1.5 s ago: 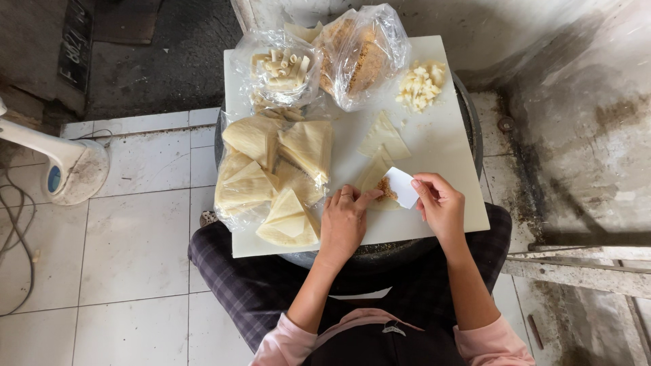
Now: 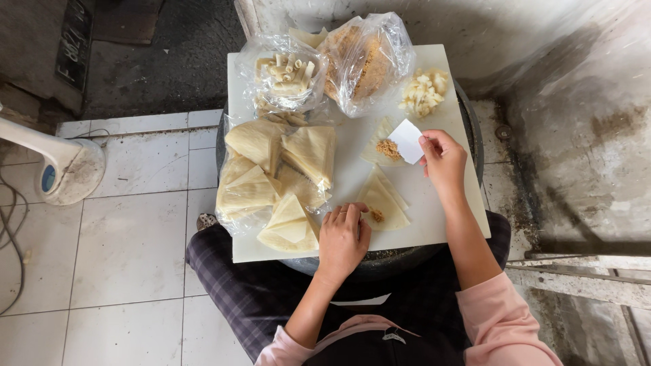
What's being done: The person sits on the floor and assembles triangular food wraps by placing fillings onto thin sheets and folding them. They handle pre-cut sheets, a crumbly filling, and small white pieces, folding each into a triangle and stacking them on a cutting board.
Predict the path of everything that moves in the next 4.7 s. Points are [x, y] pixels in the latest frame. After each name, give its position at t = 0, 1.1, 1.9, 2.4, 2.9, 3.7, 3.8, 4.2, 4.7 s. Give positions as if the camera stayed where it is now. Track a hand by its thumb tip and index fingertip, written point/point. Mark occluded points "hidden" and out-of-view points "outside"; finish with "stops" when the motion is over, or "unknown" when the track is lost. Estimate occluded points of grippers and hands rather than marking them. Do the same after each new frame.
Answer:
white paper scoop: [406, 140] [358, 86] [418, 168] [420, 196] [421, 196] [398, 201] [402, 201] [433, 172] [434, 175]
triangular pastry wrapper: [380, 206] [380, 209] [382, 208] [379, 208] [359, 226] [350, 236] stops
left hand: [361, 220]/[361, 211] [361, 221]/[362, 211] [361, 220]/[362, 211] [357, 221]/[357, 210] [336, 228]/[330, 215] [330, 249]/[322, 236] [329, 248]/[320, 235] [332, 252]/[323, 238] [335, 260]/[334, 245]
right hand: [421, 139]/[419, 137] [369, 80]/[367, 82] [433, 170]/[431, 166] [436, 194]/[432, 193] [436, 195]/[433, 193] [424, 201]/[418, 198] [431, 202]/[424, 200] [444, 187]/[462, 164] [361, 250]/[367, 241]

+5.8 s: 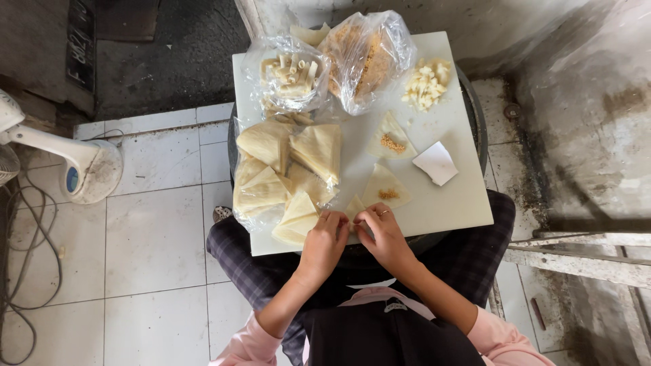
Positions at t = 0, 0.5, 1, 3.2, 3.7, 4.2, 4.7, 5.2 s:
triangular pastry wrapper: [354, 213] [354, 215] [354, 223] [346, 185] [296, 65] hidden hidden hidden
triangular pastry wrapper: [386, 189] [386, 189] [386, 189] [386, 189] [386, 189] [386, 189] [386, 189] [398, 182]
left hand: [346, 225]/[344, 220] [344, 234]/[347, 223] [353, 236]/[349, 236] unknown
right hand: [358, 229]/[359, 223] [359, 237]/[358, 225] [363, 238]/[362, 233] [358, 188]/[353, 175] [305, 68]/[306, 63] [316, 71]/[312, 66] [407, 181]/[413, 176] [410, 194]/[416, 191]

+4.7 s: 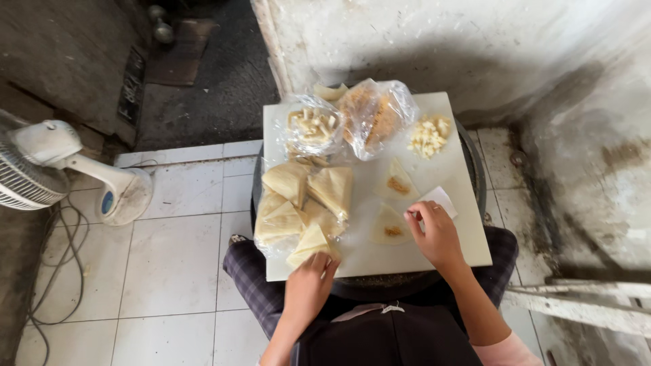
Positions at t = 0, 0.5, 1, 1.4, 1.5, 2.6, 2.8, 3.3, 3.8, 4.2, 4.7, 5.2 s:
triangular pastry wrapper: [391, 227] [395, 215] [391, 214] [389, 209] [389, 210] [387, 208] [387, 210] [386, 222] [380, 201] [314, 101] hidden hidden
left hand: [336, 263]/[328, 263] [379, 228]/[369, 225] [380, 237]/[376, 225] [380, 222]/[380, 220] [381, 218]/[379, 215] [380, 218]/[377, 217] [381, 219]/[377, 219] [378, 224]/[367, 213] [368, 223]/[361, 212] [376, 224]/[373, 221] [384, 219]/[373, 201] [387, 176]/[381, 172]
right hand: [405, 214]/[410, 209] [407, 225]/[413, 223] [401, 227]/[402, 212] [395, 229]/[397, 208] [396, 222]/[396, 204] [396, 219]/[396, 214] [397, 220]/[396, 217] [404, 246]/[395, 226] [397, 212]/[384, 193] [328, 110]/[326, 104] [425, 169]/[427, 163] [419, 184]/[423, 179]

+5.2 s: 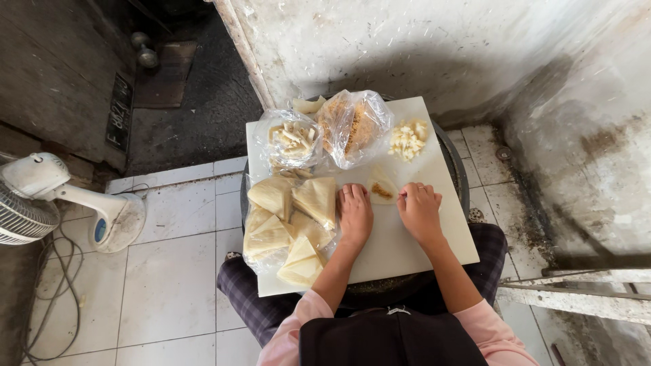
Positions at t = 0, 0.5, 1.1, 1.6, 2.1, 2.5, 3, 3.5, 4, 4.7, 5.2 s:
triangular pastry wrapper: [381, 188] [377, 184] [375, 186] [375, 186] [380, 186] [376, 182] [373, 182] [374, 179] [374, 183] [370, 183] [373, 173]
left hand: [368, 193]/[362, 190] [362, 195]/[357, 185] [364, 195]/[357, 186] [362, 195]/[357, 185] [369, 204]/[363, 188] [366, 205]/[369, 194] [367, 189]/[366, 186] [368, 191]/[366, 188] [367, 188]/[363, 188] [364, 184]/[358, 181] [360, 184]/[354, 177]
right hand: [400, 198]/[403, 193] [394, 200]/[377, 183] [397, 203]/[378, 183] [401, 208]/[382, 188] [395, 199]/[399, 192] [386, 192]/[386, 178] [378, 193]/[372, 175] [383, 191]/[378, 187] [380, 187]/[380, 184] [381, 184]/[376, 181] [389, 183]/[376, 157]

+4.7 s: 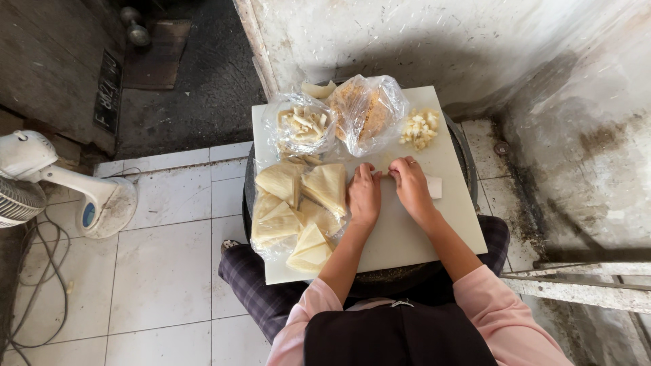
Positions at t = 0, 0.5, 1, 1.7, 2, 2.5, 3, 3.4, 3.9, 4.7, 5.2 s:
triangular pastry wrapper: [384, 172] [386, 163] [397, 147] [393, 160] [367, 141] [304, 124] hidden hidden hidden hidden hidden
clear plastic bag of rolled wraps: [302, 124] [302, 124] [302, 124] [302, 124] [302, 124] [302, 124] [302, 124] [304, 129] [308, 128] [284, 108] [287, 129]
left hand: [378, 173]/[372, 170] [375, 172]/[369, 165] [377, 172]/[370, 166] [380, 172]/[372, 165] [382, 174]/[374, 164] [390, 182]/[387, 172] [394, 181]/[389, 170] [398, 198]/[395, 196] [307, 138]/[309, 140] [228, 85]/[233, 93] [235, 113]/[245, 114]
right hand: [395, 173]/[391, 170] [403, 173]/[392, 146] [402, 167]/[390, 145] [402, 162]/[398, 149] [375, 145]/[376, 131] [314, 137]/[313, 127] [310, 122]/[300, 122] [321, 113]/[322, 106] [337, 129]/[345, 121] [341, 98]/[340, 97] [328, 102]/[327, 104]

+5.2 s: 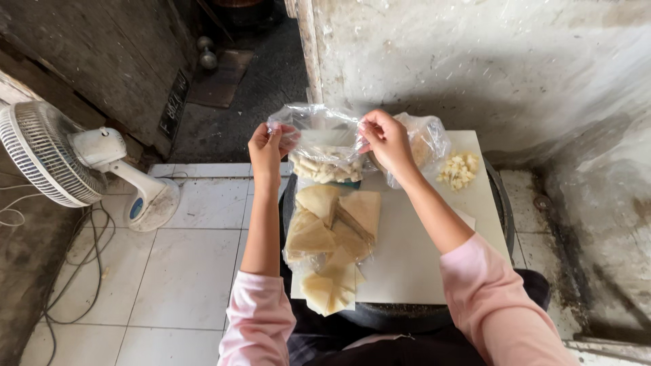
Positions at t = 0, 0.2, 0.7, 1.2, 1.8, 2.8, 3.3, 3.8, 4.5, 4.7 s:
clear plastic bag of rolled wraps: [323, 148] [325, 147] [328, 162] [338, 160] [332, 155] [339, 154] stops
small stack of triangular wrappers: [328, 289] [328, 289] [328, 289] [328, 289] [328, 289] [324, 286] [408, 242] [407, 231] [402, 258] [395, 287]
thin unfilled pastry sheet: hidden hidden hidden hidden hidden [329, 264] [423, 220] [438, 210] [417, 215] [417, 215]
thin unfilled pastry sheet: hidden hidden hidden hidden hidden hidden hidden hidden [419, 230] [432, 203]
left hand: [279, 128]/[288, 131] [284, 145]/[291, 145] [284, 151]/[283, 162] [302, 144]/[299, 147] [312, 169]/[314, 140] [319, 291]/[313, 281] [399, 242]/[394, 216] [408, 218]/[397, 199] [402, 248]/[400, 225] [391, 271]/[388, 257]
right hand: [365, 129]/[363, 130] [369, 141]/[367, 140] [378, 148]/[373, 151] [379, 145]/[378, 135] [361, 157]/[351, 139] [341, 288]/[342, 276] [427, 229]/[429, 220] [463, 205]/[463, 203] [427, 216]/[430, 206] [438, 198]/[441, 188]

